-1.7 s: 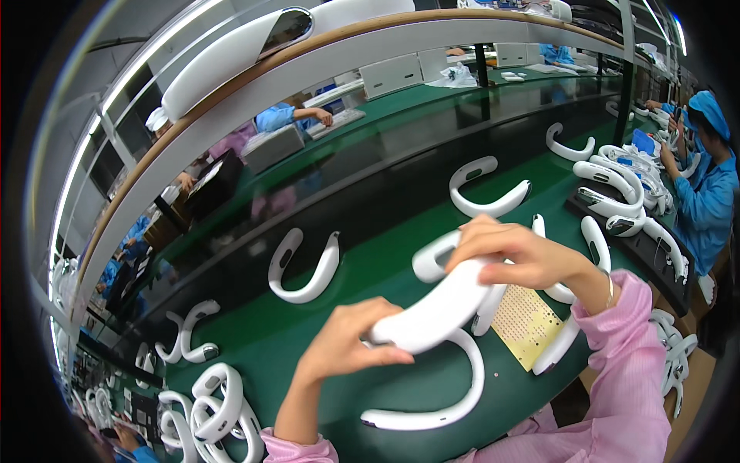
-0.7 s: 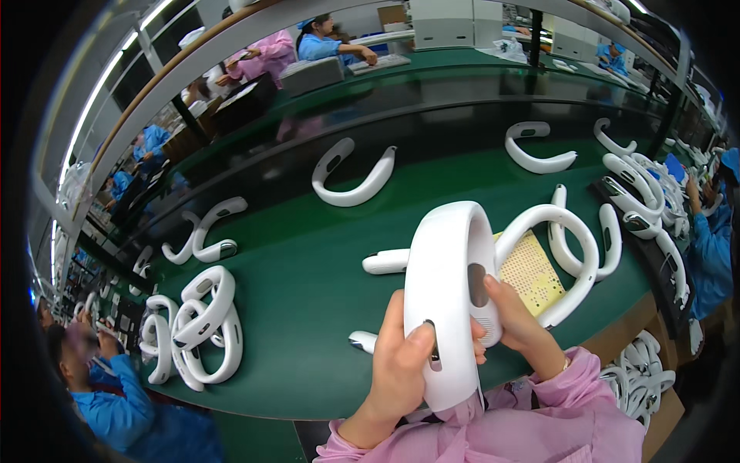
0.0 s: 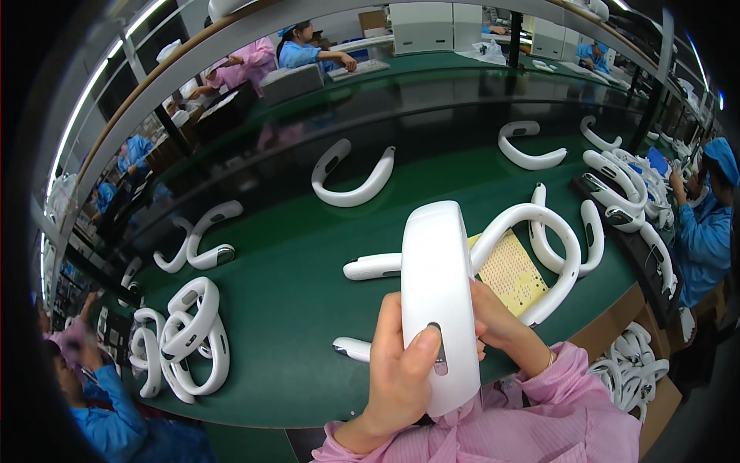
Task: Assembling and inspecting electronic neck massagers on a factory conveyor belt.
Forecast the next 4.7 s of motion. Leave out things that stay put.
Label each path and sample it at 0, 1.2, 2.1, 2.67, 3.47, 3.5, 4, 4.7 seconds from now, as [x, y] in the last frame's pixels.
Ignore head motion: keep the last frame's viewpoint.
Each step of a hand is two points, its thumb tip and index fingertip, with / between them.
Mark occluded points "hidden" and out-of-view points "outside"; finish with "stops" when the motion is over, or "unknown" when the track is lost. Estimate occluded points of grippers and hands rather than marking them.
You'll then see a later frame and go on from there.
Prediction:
white U-shaped neck massager: [437, 234] [373, 237] [431, 264] [381, 328] [322, 165] stops
white U-shaped neck massager: [193, 240] [193, 240] [193, 240] [193, 240] [241, 193] [243, 192] [355, 194] [376, 217]
left hand: [432, 322]/[431, 292] [376, 279]/[383, 267] [365, 353]/[341, 291] [288, 264]/[336, 265] [261, 203]/[238, 203] [265, 193]/[239, 193] [276, 308]/[274, 267] [310, 313]/[344, 292]
right hand: [459, 277]/[439, 297] [458, 297]/[423, 237] [479, 269]/[488, 218] [424, 228]/[426, 232] [383, 232]/[373, 198] [382, 238]/[370, 193] [463, 309]/[452, 258] [474, 327]/[457, 285]

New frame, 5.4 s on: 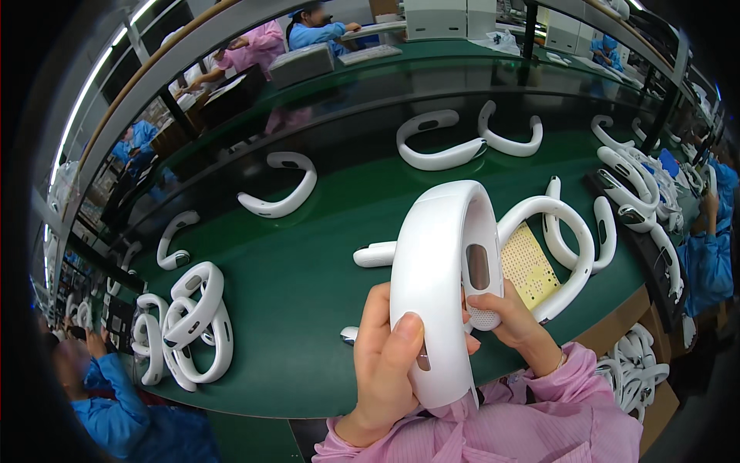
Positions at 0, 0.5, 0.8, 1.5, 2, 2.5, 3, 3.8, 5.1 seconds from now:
white U-shaped neck massager: [445, 208] [507, 209] [448, 272] [475, 207] [505, 237] [437, 289] [419, 172] [545, 109] [545, 109]
white U-shaped neck massager: [301, 196] [301, 196] [301, 196] [301, 196] [301, 196] [301, 196] [301, 196] [400, 113] [325, 172]
left hand: [401, 304]/[427, 285] [416, 359]/[392, 275] [365, 271]/[326, 244] [399, 275]/[397, 253] [383, 347]/[357, 283] [316, 241]/[363, 259] [358, 189]/[346, 169] [280, 223]/[331, 212] [329, 307]/[353, 269]
right hand: [471, 298]/[460, 277] [486, 291]/[485, 264] [490, 317]/[502, 249] [463, 302]/[442, 263] [502, 245]/[504, 191] [478, 198]/[464, 213] [463, 140]/[462, 147] [456, 269]/[454, 222] [415, 345]/[406, 317]

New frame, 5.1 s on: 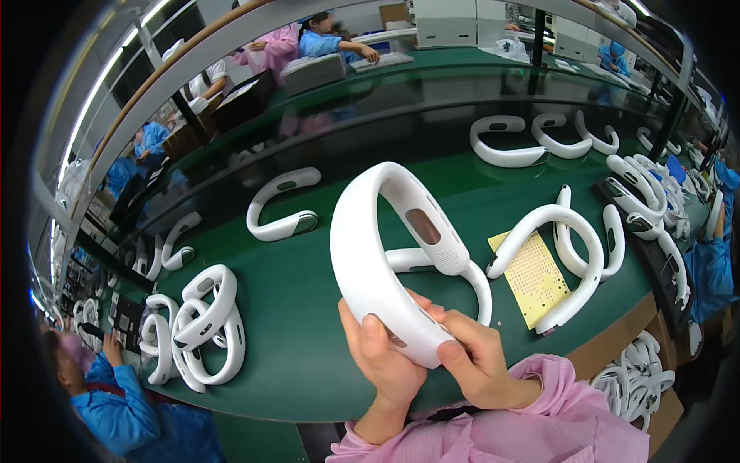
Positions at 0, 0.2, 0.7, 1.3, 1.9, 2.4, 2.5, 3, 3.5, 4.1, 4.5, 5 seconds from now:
white U-shaped neck massager: [364, 191] [354, 201] [382, 181] [445, 214] [407, 221] [462, 272] [460, 281] [430, 333] [426, 240] [399, 153] [451, 102] [548, 111]
white U-shaped neck massager: [254, 212] [254, 212] [254, 212] [254, 212] [254, 212] [254, 212] [254, 212] [254, 212] [254, 212] [254, 212] [392, 160] [458, 193]
left hand: [357, 314]/[378, 278] [359, 310]/[380, 282] [311, 330]/[376, 270] [299, 315]/[374, 280] [391, 297]/[395, 275] [397, 344]/[373, 268] [391, 326]/[356, 265] [325, 235]/[374, 246] [373, 220]/[402, 211] [409, 185]/[407, 167] [410, 193]/[397, 169] [426, 227]/[420, 181]
right hand: [436, 349]/[427, 323] [436, 329]/[423, 318] [452, 323]/[429, 313] [510, 298]/[494, 263] [484, 335]/[465, 267] [517, 259]/[519, 208] [518, 258]/[519, 205] [501, 188]/[483, 222] [503, 189]/[495, 192] [487, 281]/[480, 254] [488, 176]/[483, 164] [488, 194]/[493, 158]

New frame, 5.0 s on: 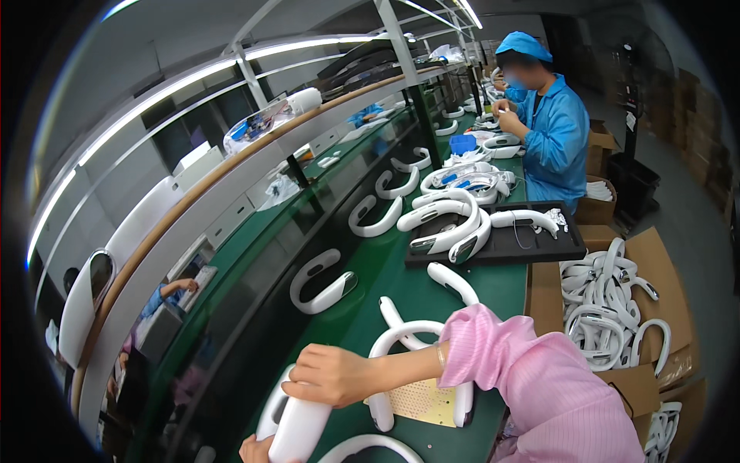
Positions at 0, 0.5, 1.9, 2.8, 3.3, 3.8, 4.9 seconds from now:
white U-shaped neck massager: [295, 422] outside outside outside outside outside [274, 350]
white U-shaped neck massager: outside outside outside outside outside outside [271, 404]
left hand: [298, 460]/[266, 436] outside outside outside outside outside [292, 418]/[273, 400]
right hand: [317, 398]/[289, 384] [381, 461]/[375, 452] [370, 447]/[366, 450] outside [370, 458]/[347, 441] [326, 424]/[338, 437] [311, 399]/[271, 398]

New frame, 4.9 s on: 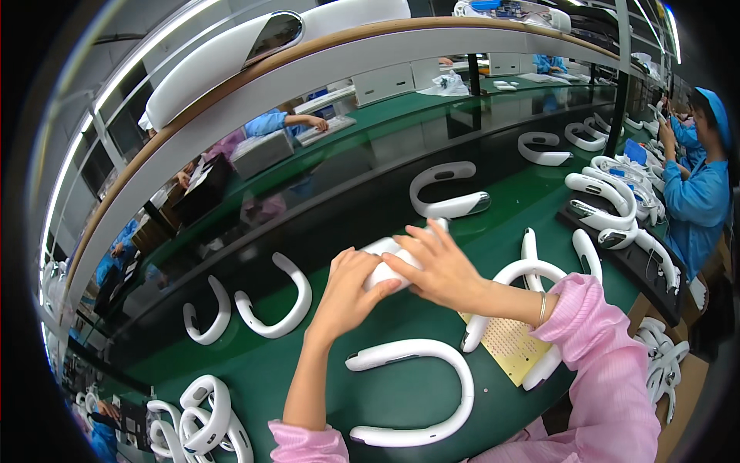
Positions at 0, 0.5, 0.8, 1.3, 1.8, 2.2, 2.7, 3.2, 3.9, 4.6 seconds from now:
white U-shaped neck massager: [387, 260] [411, 326] [395, 354] [363, 344] [331, 366] [324, 363] [315, 366] [318, 350] [318, 355] [641, 204]
left hand: [396, 287]/[386, 259] [348, 440]/[389, 399] [336, 425]/[376, 417] [322, 423]/[360, 411] [354, 428]/[364, 394] [345, 422]/[357, 389] [396, 431]/[354, 404] [299, 458]/[325, 405] [277, 448]/[311, 412] [290, 327]/[281, 301]
right hand: [422, 279]/[393, 255] [470, 352]/[462, 330] [458, 367]/[457, 348] [456, 365]/[441, 353] [451, 410]/[438, 383] [419, 442]/[413, 405] [406, 436]/[394, 421] [403, 436]/[384, 425] [425, 393]/[417, 362] [665, 288]/[668, 269]

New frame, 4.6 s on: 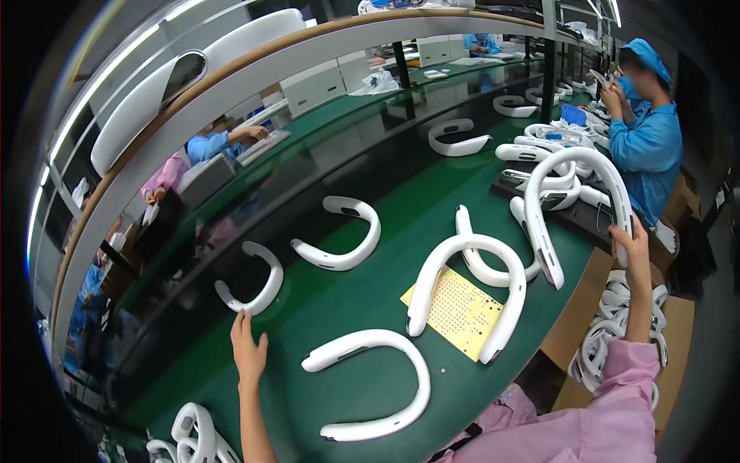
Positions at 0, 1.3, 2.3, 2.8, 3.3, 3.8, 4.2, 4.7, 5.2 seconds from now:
white U-shaped neck massager: [572, 156] [487, 197] stops
white U-shaped neck massager: [358, 255] [383, 221] [330, 326] [353, 323] [360, 325] [369, 305] [315, 391] [346, 339] [367, 391]
white U-shaped neck massager: [268, 294] [278, 408] [284, 440] stops
left hand: [261, 337]/[248, 312] [291, 428]/[273, 417] [289, 456]/[306, 412] [334, 442]/[359, 396] [348, 445]/[358, 391] [338, 451]/[309, 401] [310, 387]/[314, 370] [297, 402]/[305, 377] [296, 439]/[291, 385]
right hand: [616, 229]/[616, 212] [384, 226]/[379, 217] [419, 357]/[393, 364] [404, 343]/[385, 360] [403, 343]/[384, 358] [429, 336]/[405, 323] [408, 443]/[348, 399] [422, 362]/[351, 384] [459, 424]/[420, 382]

